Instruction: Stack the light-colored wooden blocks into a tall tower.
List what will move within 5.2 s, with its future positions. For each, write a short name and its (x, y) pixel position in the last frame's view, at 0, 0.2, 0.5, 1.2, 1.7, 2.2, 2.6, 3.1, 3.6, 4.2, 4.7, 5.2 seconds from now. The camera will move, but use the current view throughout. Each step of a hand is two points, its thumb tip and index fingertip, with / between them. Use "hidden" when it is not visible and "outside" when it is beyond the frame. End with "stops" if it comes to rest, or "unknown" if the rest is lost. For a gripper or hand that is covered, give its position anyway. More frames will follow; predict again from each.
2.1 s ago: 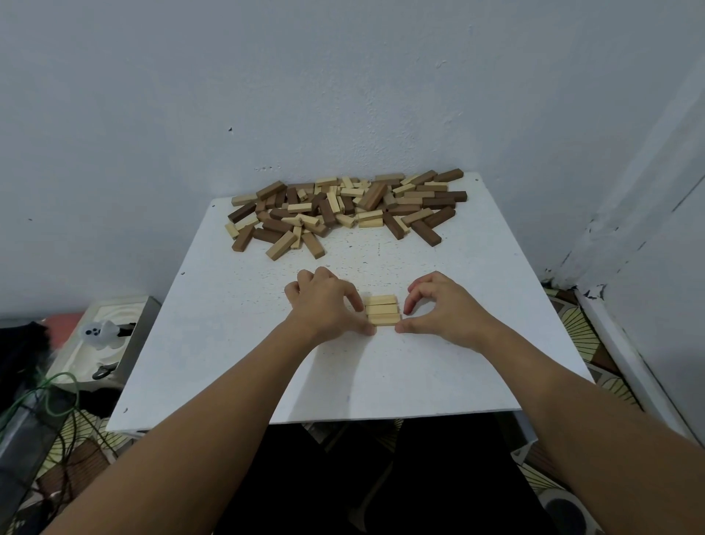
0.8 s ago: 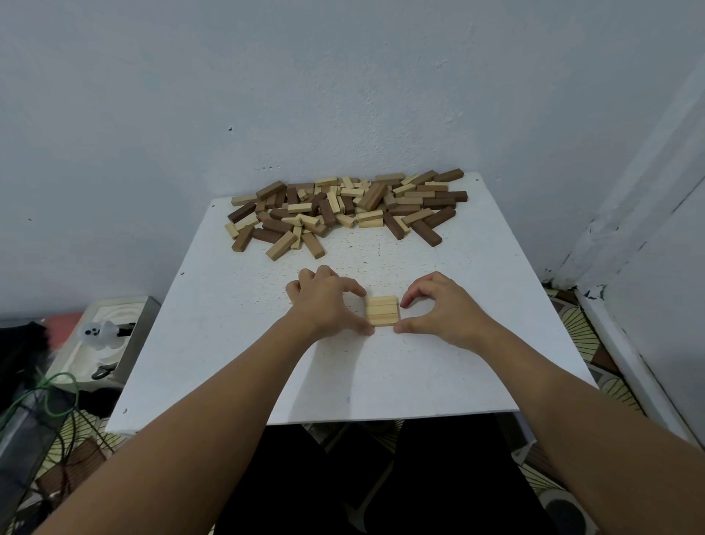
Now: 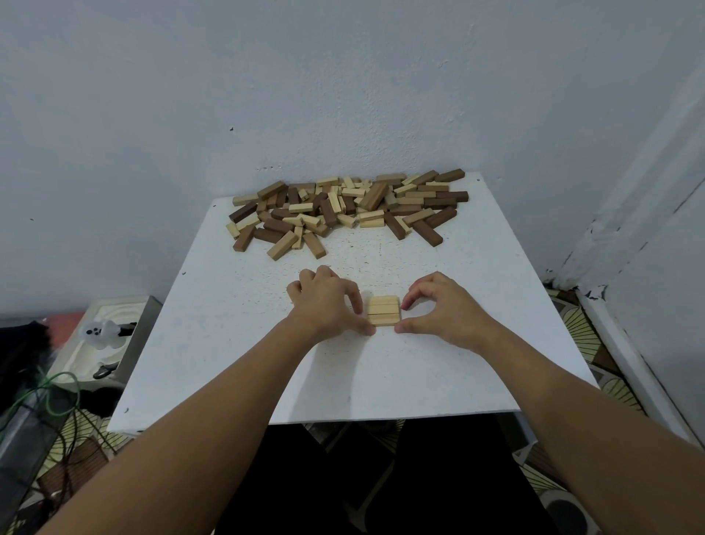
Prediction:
set of three light wooden blocks: (383, 310) (383, 310) (384, 309) (343, 290) (318, 309) stops
left hand: (379, 328)/(360, 308) (379, 328)/(359, 297) (381, 328)/(373, 290) (337, 306)/(336, 273) (316, 325)/(313, 293) (315, 328)/(310, 294) (315, 330)/(311, 296) (311, 335)/(307, 295) (310, 333)/(308, 298) (309, 333)/(307, 299) (311, 332)/(309, 297) (314, 334)/(312, 291)
right hand: (397, 331)/(404, 307) (396, 330)/(402, 294) (395, 328)/(394, 289) (353, 309)/(353, 275) (324, 326)/(328, 294) (322, 330)/(325, 296) (325, 330)/(330, 297) (327, 331)/(331, 295) (326, 330)/(332, 294) (326, 331)/(330, 294) (325, 332)/(330, 296) (321, 333)/(327, 287)

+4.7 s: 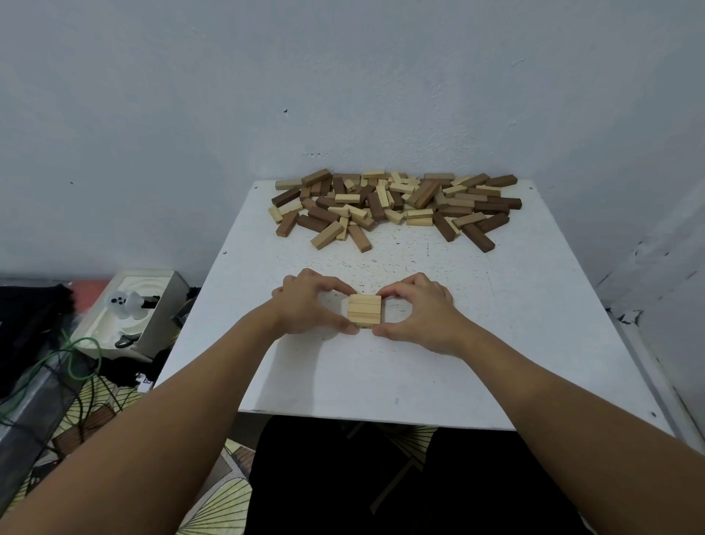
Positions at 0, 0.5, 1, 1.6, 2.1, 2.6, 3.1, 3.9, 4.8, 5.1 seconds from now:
set of three light wooden blocks: (365, 309) (364, 308) (364, 309) (364, 309) (354, 308) (311, 308) stops
left hand: (358, 327)/(356, 291) (361, 330)/(359, 285) (362, 327)/(362, 292) (362, 327)/(362, 293) (352, 325)/(352, 292) (308, 326)/(309, 292) (306, 329)/(309, 290) (343, 222)/(344, 224) (351, 226)/(356, 222) (347, 231)/(347, 219)
right hand: (372, 328)/(377, 292) (368, 329)/(375, 283) (367, 325)/(369, 287) (366, 324)/(367, 288) (356, 321)/(356, 286) (312, 322)/(315, 287) (315, 327)/(318, 290) (366, 225)/(363, 216) (379, 237)/(384, 233) (370, 245)/(373, 231)

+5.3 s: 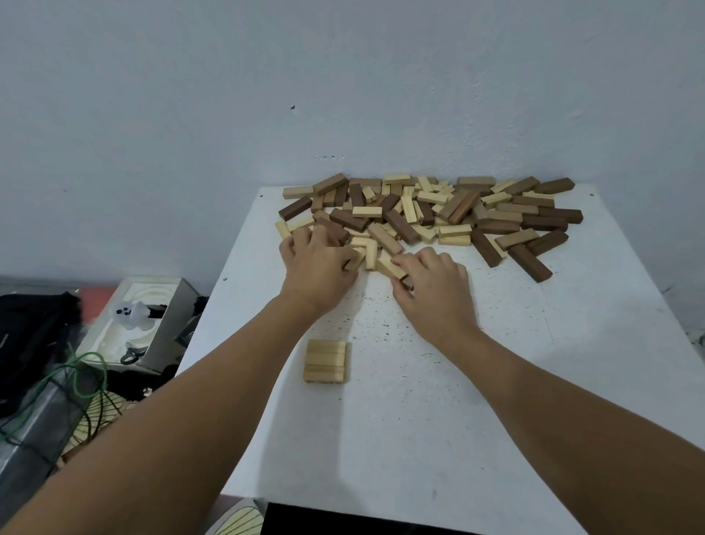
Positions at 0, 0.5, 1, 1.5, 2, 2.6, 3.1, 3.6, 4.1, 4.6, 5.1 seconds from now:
set of three light wooden blocks: (378, 259) (380, 265) (385, 266) (389, 267) (408, 290) (463, 388) stops
left hand: (352, 264)/(350, 270) (365, 258)/(368, 260) (371, 259)/(367, 259) (394, 263)/(376, 262) (410, 296)/(391, 279) (456, 387)/(453, 357) (457, 415)/(447, 364) (454, 419)/(436, 401) (455, 419)/(443, 400) (431, 384)/(436, 390) (483, 423)/(459, 365)
right hand: (398, 279)/(399, 262) (388, 280)/(398, 278) (391, 278)/(406, 260) (388, 278)/(403, 260) (393, 309)/(421, 280) (467, 409)/(475, 359) (470, 414)/(478, 359) (482, 421)/(499, 398) (481, 419)/(494, 399) (485, 398)/(496, 378) (486, 400)/(484, 371)

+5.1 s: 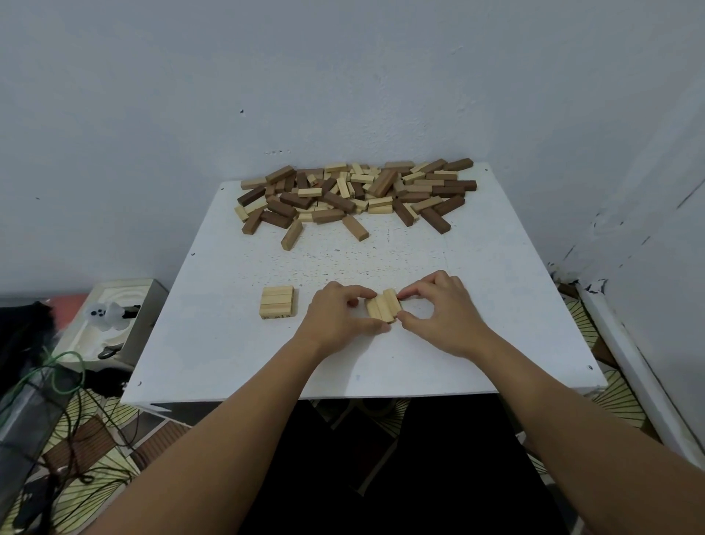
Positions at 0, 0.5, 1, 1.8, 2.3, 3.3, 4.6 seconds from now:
set of three light wooden blocks: (383, 307) (384, 307) (386, 309) (386, 308) (366, 291) (275, 293) (276, 296)
left hand: (392, 325)/(378, 292) (387, 321)/(378, 289) (384, 327)/(376, 290) (386, 324)/(382, 292) (366, 304)/(364, 273) (272, 305)/(274, 275) (270, 316)/(273, 284)
right hand: (398, 313)/(397, 294) (393, 320)/(394, 288) (393, 320)/(394, 286) (388, 323)/(388, 289) (369, 305)/(366, 271) (273, 308)/(276, 277) (279, 314)/(284, 278)

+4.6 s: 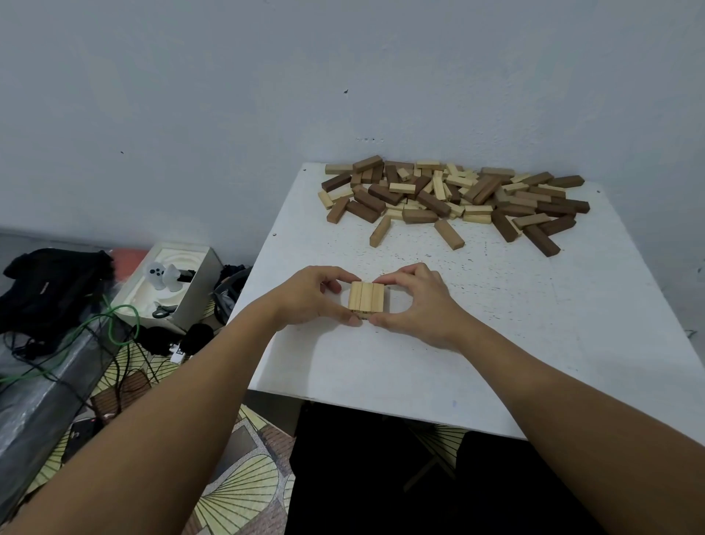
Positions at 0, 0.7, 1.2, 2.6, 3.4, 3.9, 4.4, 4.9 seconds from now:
set of three light wooden blocks: hidden hidden hidden (412, 218) (442, 261) (481, 333) (478, 335) (477, 316)
left hand: (360, 318)/(362, 283) (356, 322)/(358, 278) (380, 232)/(381, 229) (417, 226)/(400, 220) (443, 268)/(444, 263) (476, 340)/(481, 331) (506, 361)/(468, 314) (473, 335)/(469, 293)
right hand: (369, 317)/(375, 278) (370, 320)/(376, 270) (424, 247)/(414, 234) (416, 216)/(419, 211) (451, 260)/(448, 256) (492, 338)/(489, 316) (499, 332)/(493, 308) (501, 328)/(503, 310)

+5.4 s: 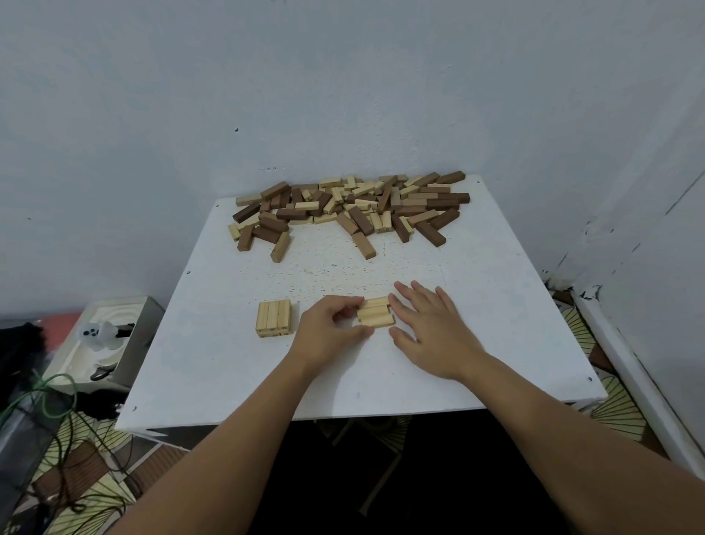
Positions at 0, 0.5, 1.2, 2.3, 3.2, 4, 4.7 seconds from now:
set of three light wooden blocks: (376, 312) (376, 312) (376, 313) (376, 312) (339, 294) (269, 306) (270, 313)
left hand: (370, 329)/(361, 301) (371, 328)/(359, 317) (372, 327)/(357, 306) (373, 326)/(361, 290) (337, 308)/(333, 277) (262, 316)/(264, 285) (263, 323)/(264, 291)
right hand: (394, 325)/(390, 292) (393, 325)/(390, 295) (397, 325)/(393, 308) (393, 319)/(392, 278) (351, 308)/(344, 276) (279, 319)/(276, 290) (280, 327)/(280, 294)

